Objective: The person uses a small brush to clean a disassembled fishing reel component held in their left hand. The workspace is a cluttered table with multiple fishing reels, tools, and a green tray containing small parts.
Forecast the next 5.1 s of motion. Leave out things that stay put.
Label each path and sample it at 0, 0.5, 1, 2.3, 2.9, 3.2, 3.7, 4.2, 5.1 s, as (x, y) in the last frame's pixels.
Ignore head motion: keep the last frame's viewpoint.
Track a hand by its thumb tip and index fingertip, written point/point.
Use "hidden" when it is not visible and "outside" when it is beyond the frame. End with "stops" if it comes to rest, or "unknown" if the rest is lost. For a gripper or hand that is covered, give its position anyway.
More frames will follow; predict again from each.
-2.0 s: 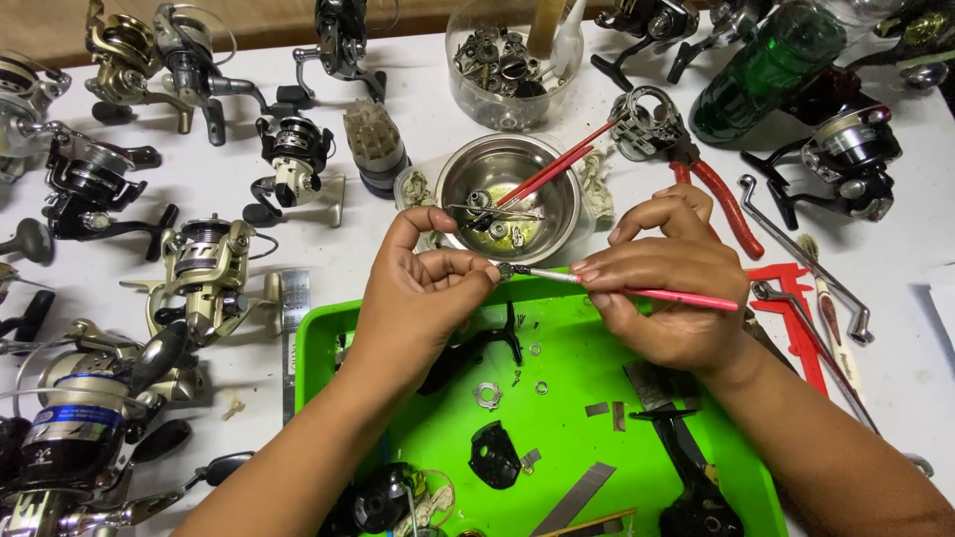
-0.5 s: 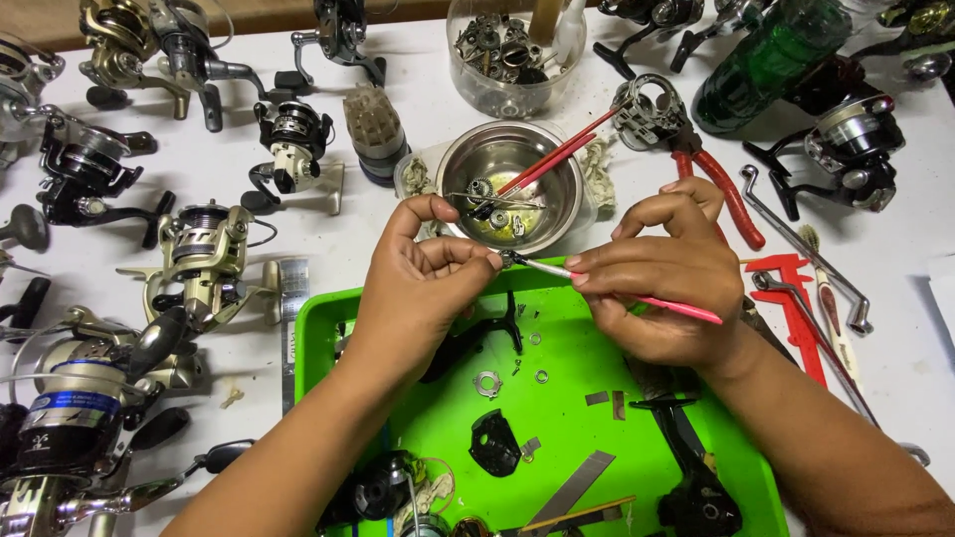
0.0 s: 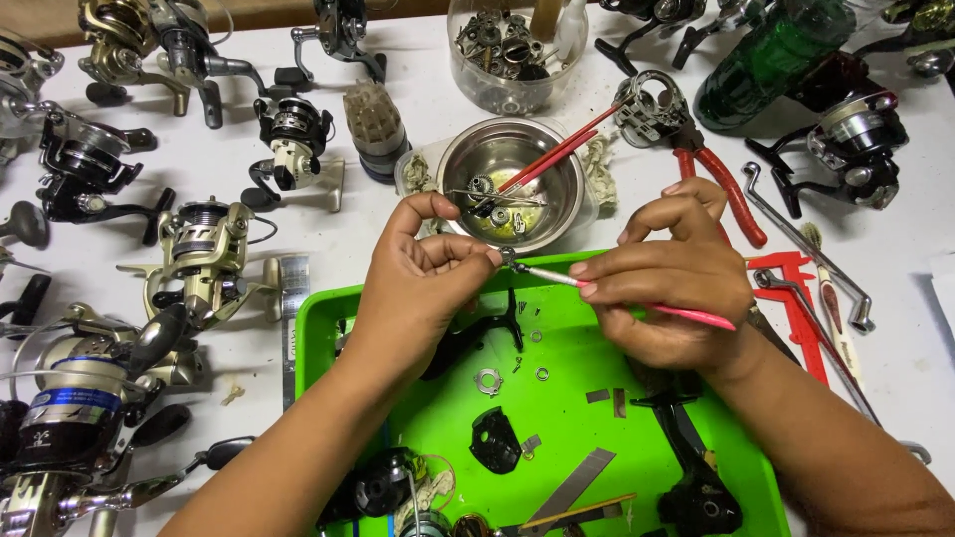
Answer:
pink-handled small brush: (624, 295) (614, 287) (611, 289) (629, 282) (631, 281) (629, 291) (628, 236) (573, 250) (613, 219)
right hand: (592, 292)/(585, 292) (589, 290)/(583, 282) (589, 296)/(583, 289) (596, 279)/(591, 277) (600, 278)/(590, 274) (590, 291)/(587, 291) (591, 238)/(584, 217) (534, 266)/(539, 256) (577, 226)/(570, 203)

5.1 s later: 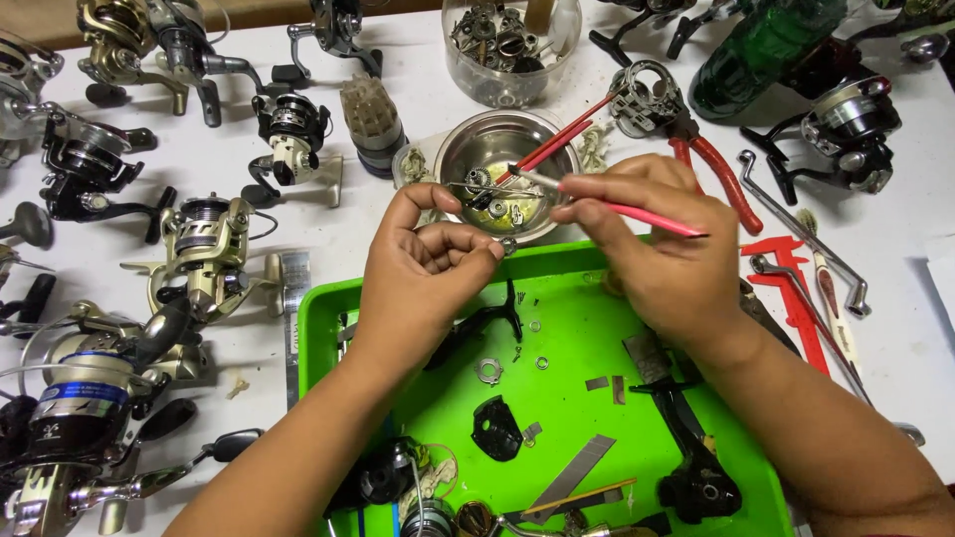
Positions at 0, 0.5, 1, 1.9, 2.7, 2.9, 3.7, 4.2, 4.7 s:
pink-handled small brush: (607, 204) (633, 245) (629, 248) (652, 189) (653, 214) (657, 209) (613, 256) stops
small metal ball bearing: (507, 246) (503, 240) (502, 244) (483, 232) (499, 241) (493, 234) stops
left hand: (495, 248)/(455, 216) (490, 247)/(447, 214) (490, 250)/(447, 216) (475, 235)/(421, 200) (487, 244)/(439, 201) (481, 234)/(433, 197) stops
right hand: (571, 212)/(564, 190) (600, 240)/(586, 239) (596, 244)/(585, 246) (644, 160)/(620, 190) (630, 194)/(610, 209) (638, 188)/(616, 207) (580, 262)/(584, 241) (579, 253)/(577, 237) (587, 255)/(584, 244)

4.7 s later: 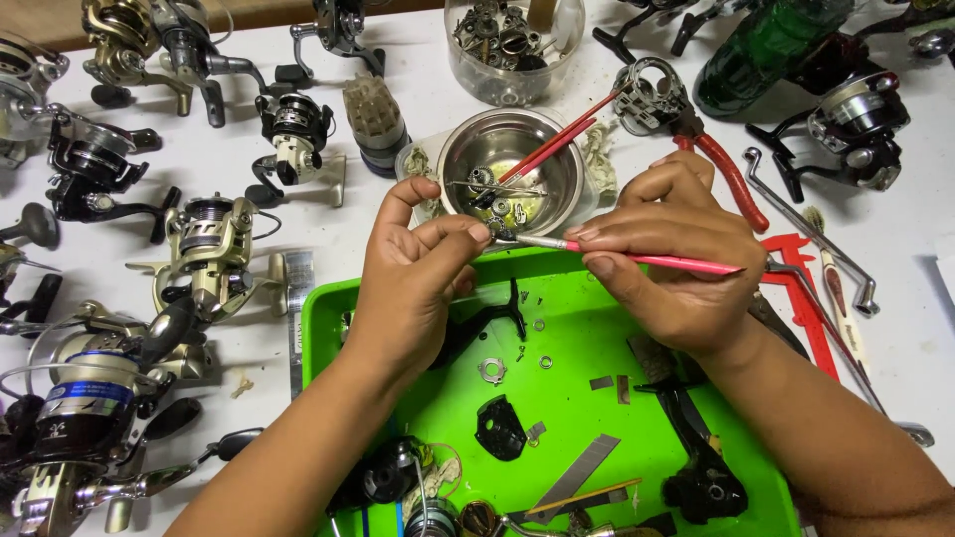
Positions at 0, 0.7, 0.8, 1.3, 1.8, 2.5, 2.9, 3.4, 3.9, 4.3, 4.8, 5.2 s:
pink-handled small brush: (618, 254) (621, 251) (627, 244) (628, 222) (644, 219) (622, 246) (629, 245) (625, 242) (630, 243) (625, 245) (633, 243) (625, 247)
right hand: (590, 253)/(587, 242) (590, 244)/(586, 237) (603, 245)/(601, 228) (611, 216)/(602, 209) (625, 219)/(618, 205) (588, 239)/(592, 227) (598, 244)/(598, 228) (591, 240)/(596, 228) (598, 239)/(600, 226) (593, 242)/(594, 229) (601, 238)/(601, 226) (594, 244)/(598, 233)

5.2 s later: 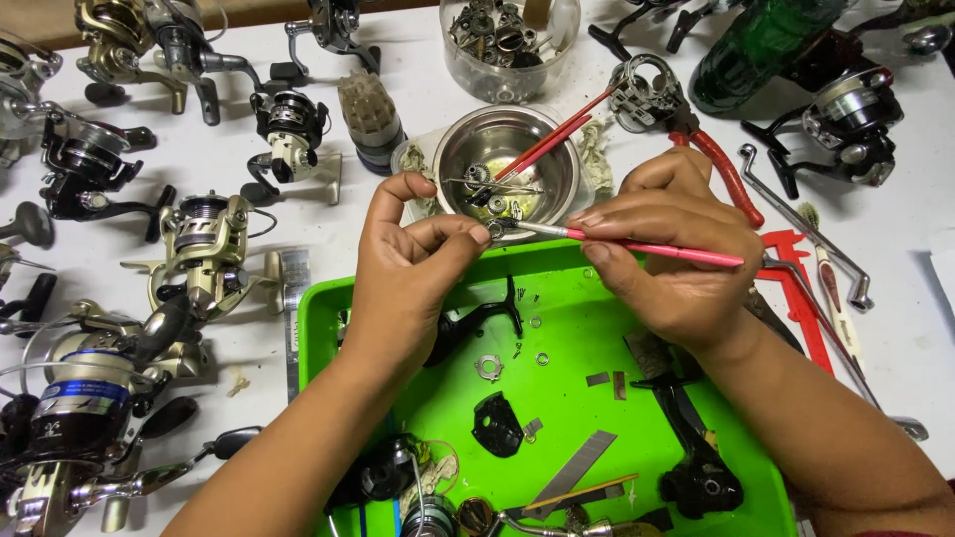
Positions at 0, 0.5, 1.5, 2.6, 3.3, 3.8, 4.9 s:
pink-handled small brush: (621, 243) (628, 231) (617, 269) (569, 268) (580, 271) (635, 210) (610, 234)
small metal ball bearing: (495, 230) (486, 219) (491, 223) (528, 267) (535, 281) (488, 231) (486, 228)
left hand: (477, 233)/(431, 199) (471, 225)/(422, 194) (478, 225)/(424, 197) (520, 261)/(480, 213) (524, 282)/(500, 223) (472, 228)/(427, 193) (471, 227)/(423, 195)
right hand: (589, 240)/(593, 229) (598, 228)/(598, 221) (579, 260)/(580, 251) (532, 278)/(534, 266) (542, 288)/(542, 281) (595, 216)/(594, 192) (570, 238)/(569, 225)

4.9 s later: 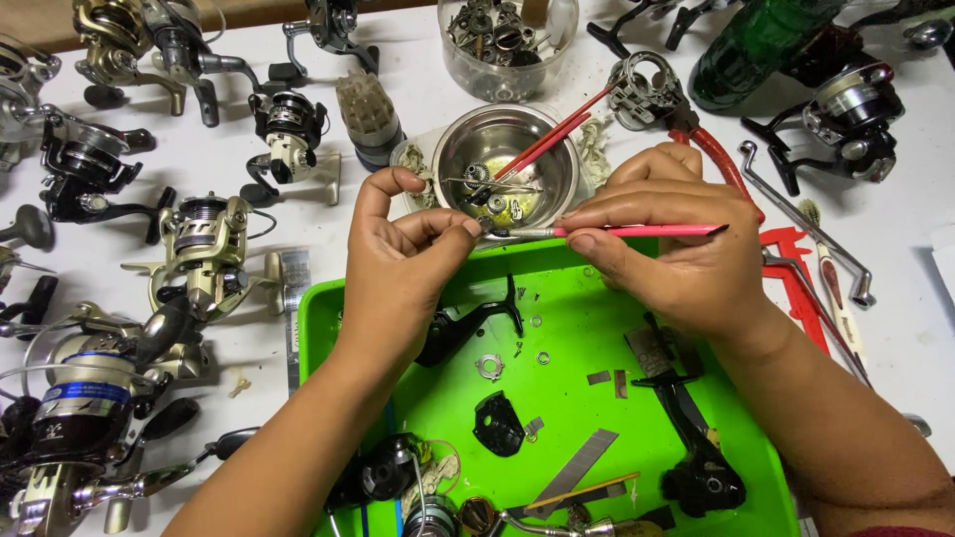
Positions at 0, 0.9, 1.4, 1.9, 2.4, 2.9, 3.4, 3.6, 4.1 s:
pink-handled small brush: (609, 231) (610, 236) (608, 245) (612, 235) (611, 222) (625, 216) (617, 225) (611, 240) (700, 184)
right hand: (569, 236)/(567, 223) (568, 243)/(573, 221) (564, 247)/(567, 240) (573, 242)/(576, 227) (586, 222)/(581, 207) (598, 213)/(595, 202) (581, 226)/(584, 212) (572, 240)/(576, 234) (664, 184)/(648, 179)

